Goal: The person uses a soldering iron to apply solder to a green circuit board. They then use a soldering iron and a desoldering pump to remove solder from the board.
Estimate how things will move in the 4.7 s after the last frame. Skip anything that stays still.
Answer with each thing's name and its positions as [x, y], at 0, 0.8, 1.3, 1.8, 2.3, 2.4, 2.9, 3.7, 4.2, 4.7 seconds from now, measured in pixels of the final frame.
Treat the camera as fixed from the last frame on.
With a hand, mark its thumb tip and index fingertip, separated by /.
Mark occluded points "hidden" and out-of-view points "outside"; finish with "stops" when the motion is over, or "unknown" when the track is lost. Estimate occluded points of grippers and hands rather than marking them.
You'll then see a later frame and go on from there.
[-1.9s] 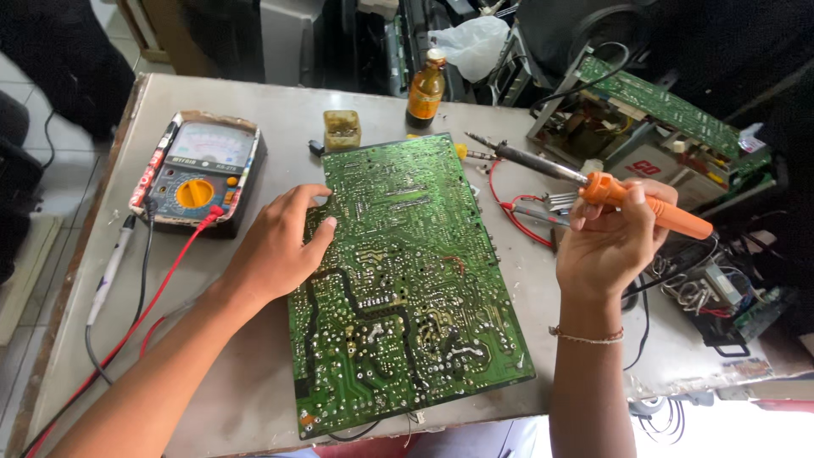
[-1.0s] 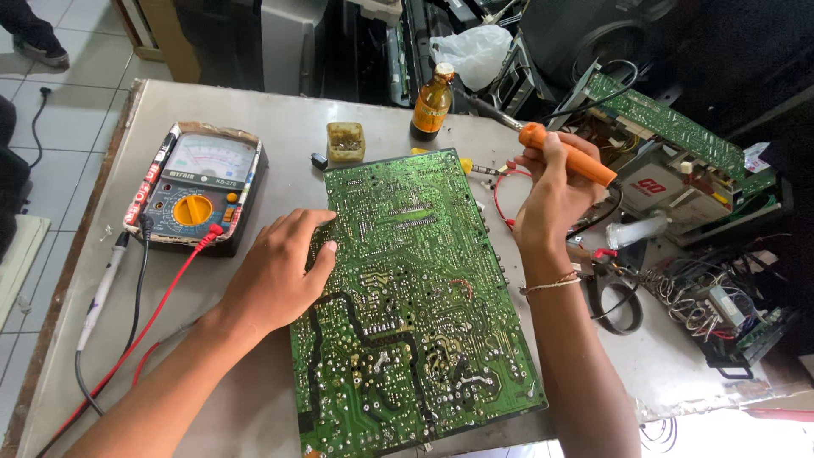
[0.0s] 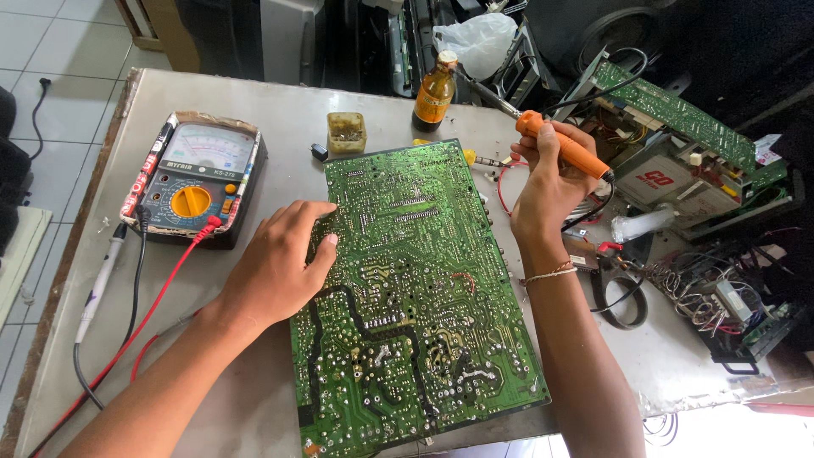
orange-handled soldering iron: [530, 123] [528, 128] [561, 180] [526, 310] [517, 316] [515, 317] [506, 311] stops
left hand: [333, 234]/[335, 208] [332, 233]/[333, 207] [313, 230]/[321, 218] [314, 227]/[318, 222] [311, 226]/[309, 232] stops
right hand: [543, 125]/[550, 123] [544, 128]/[553, 126] [591, 175]/[591, 191] [558, 313]/[558, 307] [544, 325]/[557, 324] [541, 325]/[556, 326] [531, 323]/[540, 318] [529, 324]/[537, 319] [535, 323]/[545, 318] [533, 324]/[544, 323]

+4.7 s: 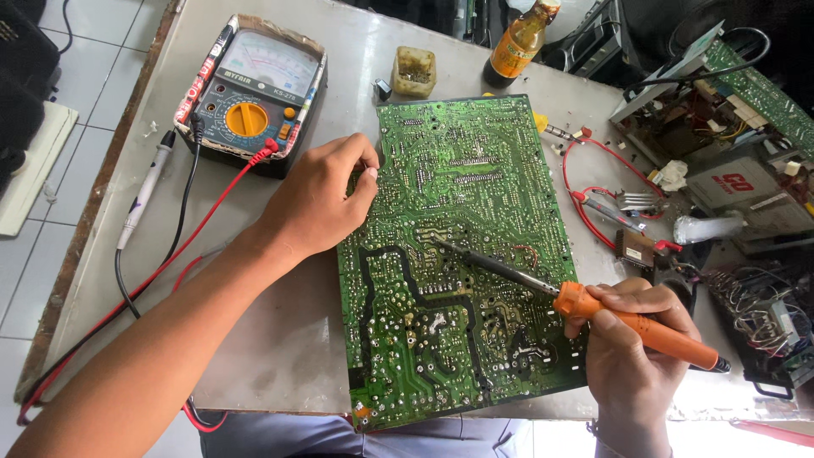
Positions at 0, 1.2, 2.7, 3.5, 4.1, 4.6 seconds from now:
orange-handled soldering iron: [574, 300] [574, 303] [573, 300] [575, 301] [654, 112] [634, 92]
right hand: [602, 314]/[614, 315] [604, 316]/[616, 318] [604, 313]/[617, 316] [604, 315]/[617, 316] [676, 119]/[686, 127] [653, 93]/[655, 97]

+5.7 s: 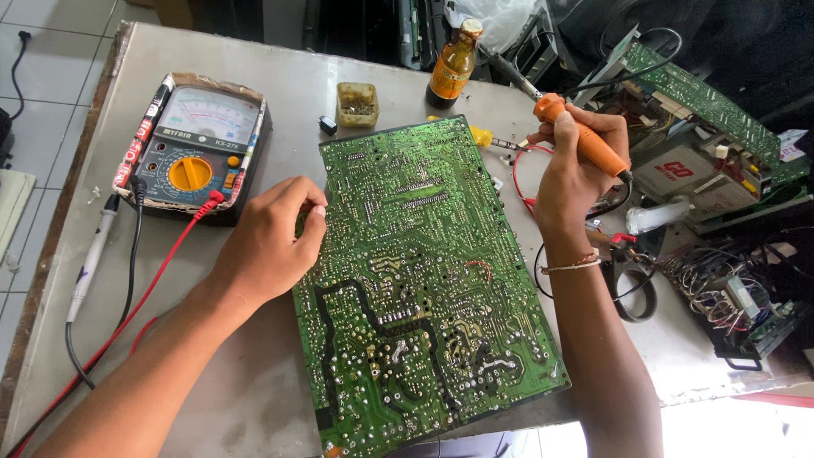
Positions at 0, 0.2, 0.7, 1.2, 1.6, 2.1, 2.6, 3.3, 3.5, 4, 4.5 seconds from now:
orange-handled soldering iron: [549, 108] [549, 109] [554, 111] [550, 111] [550, 110] [550, 113] [615, 175] [532, 302] [515, 286] [523, 297] [534, 301]
right hand: [566, 110]/[572, 109] [565, 112]/[572, 112] [574, 113]/[579, 114] [566, 113]/[574, 114] [568, 113]/[576, 114] [570, 117]/[575, 119] [650, 179]/[659, 185] [563, 316]/[567, 311] [545, 298]/[552, 294] [553, 307]/[560, 306] [563, 310]/[578, 307]

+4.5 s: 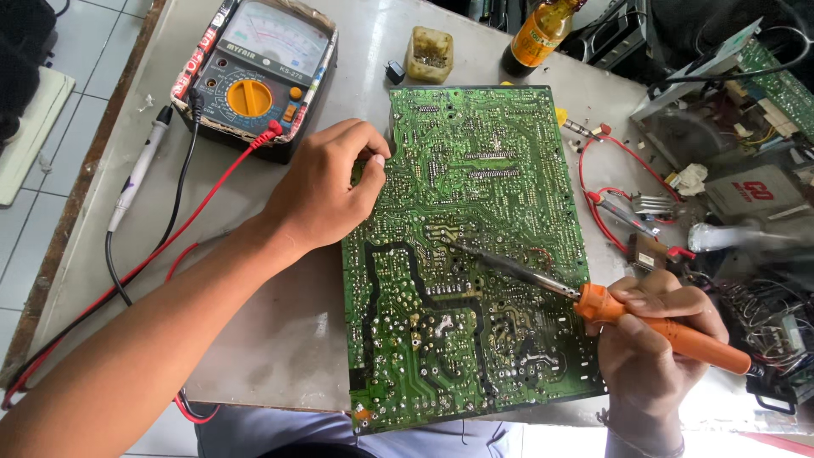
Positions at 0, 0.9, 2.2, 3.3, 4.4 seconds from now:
orange-handled soldering iron: [595, 303] [593, 301] [596, 299] [790, 316] [777, 314]
left hand: [375, 158]/[380, 162] [377, 159]/[379, 163] [377, 160]/[380, 162] [524, 63]/outside [526, 89]/outside
right hand: [629, 318]/[645, 319] [626, 314]/[638, 321] [626, 314]/[639, 311] outside outside

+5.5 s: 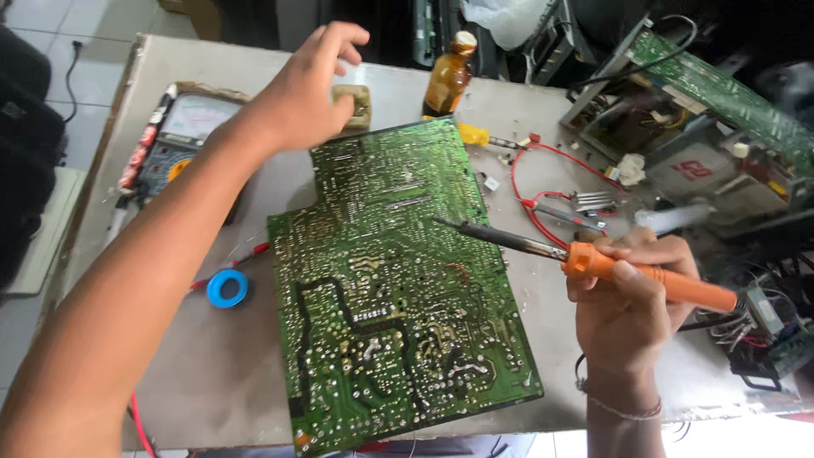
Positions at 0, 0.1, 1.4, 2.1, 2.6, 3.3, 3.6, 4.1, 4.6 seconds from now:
orange-handled soldering iron: [582, 260] [573, 256] [498, 293] [498, 292] [496, 293] [499, 293] [502, 294] [503, 296] [523, 292]
left hand: [344, 99]/[363, 45] [326, 115]/[345, 64] [306, 195]/[302, 183] [305, 197]/[303, 186] stops
right hand: [620, 268]/[625, 266] [608, 261]/[612, 259] [523, 294]/[534, 295] [521, 292]/[533, 292] [520, 293]/[533, 294] [522, 294]/[536, 294] [526, 295]/[539, 295] [525, 298]/[540, 298] [555, 296]/[566, 294]

